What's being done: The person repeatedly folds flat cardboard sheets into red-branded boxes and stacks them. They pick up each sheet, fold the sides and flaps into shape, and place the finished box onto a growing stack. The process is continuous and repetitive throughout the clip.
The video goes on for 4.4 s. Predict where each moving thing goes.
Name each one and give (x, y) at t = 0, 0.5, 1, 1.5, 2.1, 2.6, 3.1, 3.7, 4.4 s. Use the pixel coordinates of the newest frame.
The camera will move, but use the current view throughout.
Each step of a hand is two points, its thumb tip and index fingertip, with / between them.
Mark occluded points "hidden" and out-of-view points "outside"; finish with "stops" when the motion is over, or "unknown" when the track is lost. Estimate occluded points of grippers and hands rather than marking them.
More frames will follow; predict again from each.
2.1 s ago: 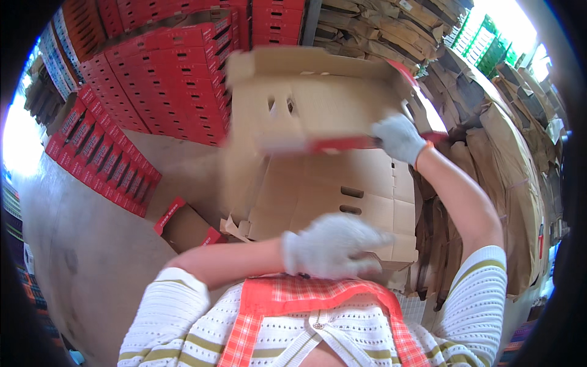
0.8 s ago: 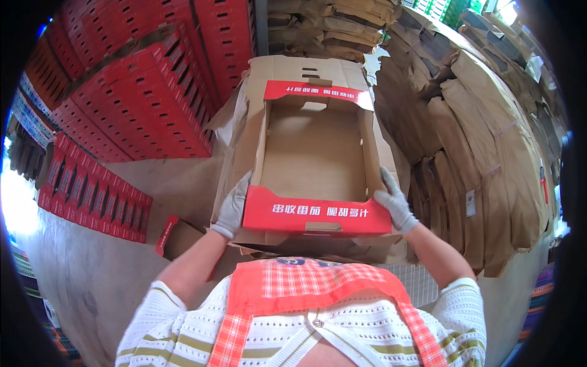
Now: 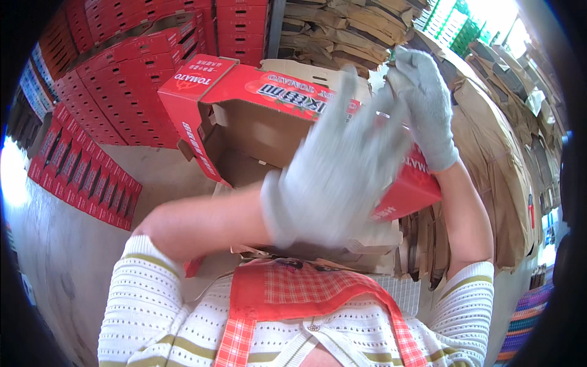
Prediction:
red cardboard tomato box: (284, 138) (298, 134) (295, 143) (339, 118) (383, 120) (388, 122) (352, 125) (177, 156) (174, 236)
left hand: (392, 222)/(402, 135) (398, 193)/(361, 141) (405, 194)/(363, 133) (241, 227)/(246, 159) (432, 210)/(453, 135) (431, 228)/(400, 143) (339, 207)/(325, 136) (212, 285)/(201, 282) (226, 260)/(225, 257)
right hand: (386, 82)/(396, 61) (410, 112)/(423, 121) (383, 106)/(391, 109) (414, 104)/(406, 88) (472, 126)/(465, 113) (416, 144)/(411, 141) (421, 122)/(408, 94) (232, 198)/(202, 162) (201, 248)/(188, 242)

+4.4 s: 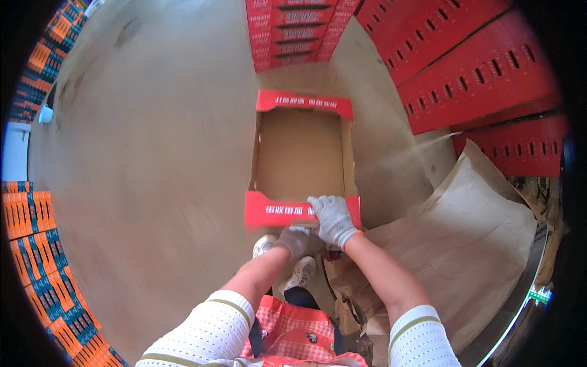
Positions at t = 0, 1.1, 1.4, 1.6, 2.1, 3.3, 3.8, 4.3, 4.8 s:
red cardboard tomato box: (301, 161) (412, 358) stops
left hand: (302, 242)/(302, 234) (393, 242)/(400, 255) (497, 275)/(502, 237) (504, 260)/(494, 266) (486, 321)/(506, 298) (477, 355)/(494, 338) (465, 366)/(463, 366) unknown
right hand: (313, 225)/(311, 200) outside/(439, 338) (474, 362)/(476, 362) (454, 360)/(453, 362) (452, 358)/(469, 348) outside unknown

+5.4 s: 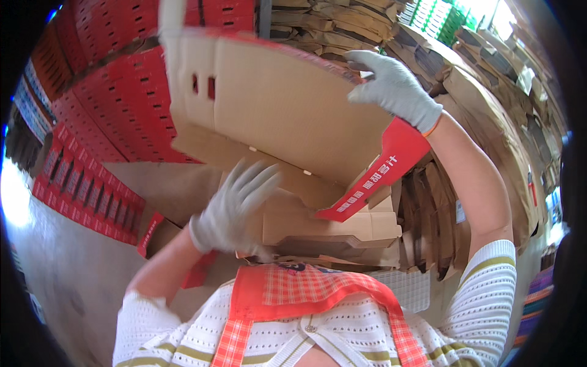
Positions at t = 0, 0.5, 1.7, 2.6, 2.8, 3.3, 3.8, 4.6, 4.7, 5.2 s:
red cardboard tomato box: (289, 119) (355, 123) (318, 124) (323, 170) (320, 188) (325, 156) (304, 133) (280, 135) (280, 132) (323, 139)
left hand: (274, 256)/(281, 174) (369, 235)/(407, 172) (381, 231)/(366, 179) (282, 219)/(273, 205) (242, 275)/(271, 256) (264, 185)/(257, 160) (347, 246)/(349, 206) (399, 164)/(366, 91) (388, 120)/(360, 73) (277, 256)/(269, 164)
right hand: (359, 94)/(352, 55) (373, 147)/(365, 148) (303, 96)/(304, 93) (374, 212)/(375, 198) (380, 276)/(366, 259) (385, 177)/(378, 164) (360, 88)/(355, 58) (369, 96)/(366, 94) (356, 112)/(350, 99) (382, 145)/(373, 147)

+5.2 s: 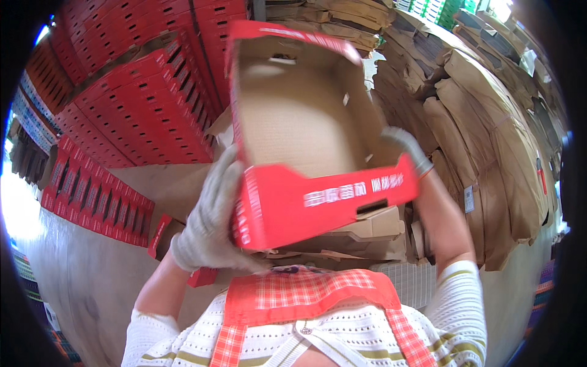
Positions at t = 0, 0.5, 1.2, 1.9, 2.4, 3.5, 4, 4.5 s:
red cardboard tomato box: (312, 133) (381, 105) (361, 113) (187, 167) (178, 245) stops
red cardboard tomato box: (367, 228) (367, 228) (367, 228) (367, 228) (367, 228) (367, 228) (339, 126) (332, 139)
left hand: (269, 254)/(253, 162) (435, 201)/(447, 124) (408, 209)/(379, 126) (231, 279)/(214, 276) (230, 262)/(227, 259) (243, 178)/(221, 159) (224, 147)/(235, 148) (250, 176)/(253, 156)
right hand: (380, 135)/(372, 137) (452, 116)/(443, 104) (342, 111)/(334, 97) (231, 210)/(201, 181) (204, 258)/(188, 251) (316, 141)/(318, 133) (386, 157)/(384, 160) (382, 166)/(376, 150)

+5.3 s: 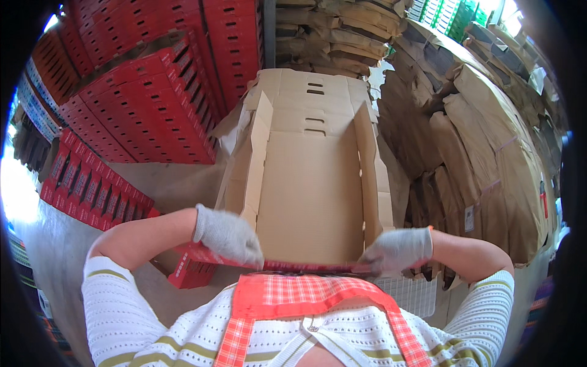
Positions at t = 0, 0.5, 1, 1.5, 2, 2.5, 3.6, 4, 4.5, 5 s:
red cardboard tomato box: (312, 188) (327, 153) (283, 143) (269, 136) (275, 145) (300, 142) (340, 106) (285, 133) (329, 166) (330, 188)
left hand: (257, 260)/(261, 256) (262, 191)/(268, 177) (341, 258)/(348, 227) (377, 178)/(336, 125) (352, 117)/(325, 45) (285, 239)/(275, 162) (376, 210)/(318, 138) (315, 238)/(327, 218) (282, 179)/(274, 170) (244, 236)/(263, 221)
right hand: (369, 272)/(361, 259) (394, 168)/(383, 150) (347, 90)/(349, 55) (391, 96)/(397, 99) (326, 130)/(319, 106) (362, 166)/(355, 167) (319, 46)/(320, 45) (351, 143)/(351, 142) (371, 198)/(376, 179) (385, 264)/(374, 235)

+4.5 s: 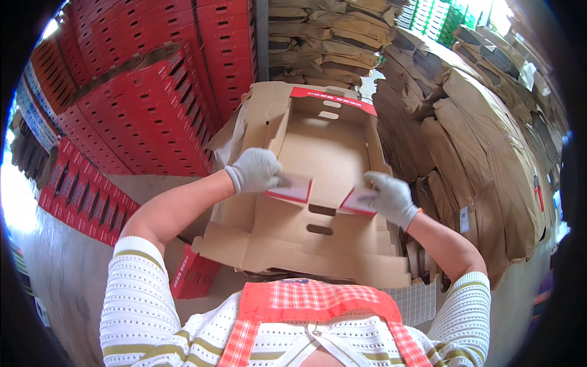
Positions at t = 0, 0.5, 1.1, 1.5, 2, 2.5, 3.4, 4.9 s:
red cardboard tomato box: (321, 174) (322, 195) (357, 151) (283, 158) (281, 150) (288, 165) (362, 131) (154, 217)
left hand: (276, 189)/(268, 180) (239, 243)/(259, 229) (291, 212)/(303, 205) (351, 272)/(365, 226) (379, 193)/(343, 145) (327, 93)/(324, 64) (420, 218)/(413, 133) (223, 280)/(201, 277)
right hand: (363, 204)/(368, 185) (380, 267)/(367, 240) (418, 149)/(400, 120) (356, 84)/(357, 66) (381, 114)/(387, 115) (327, 148)/(322, 110) (415, 141)/(414, 122) (204, 240)/(179, 221)

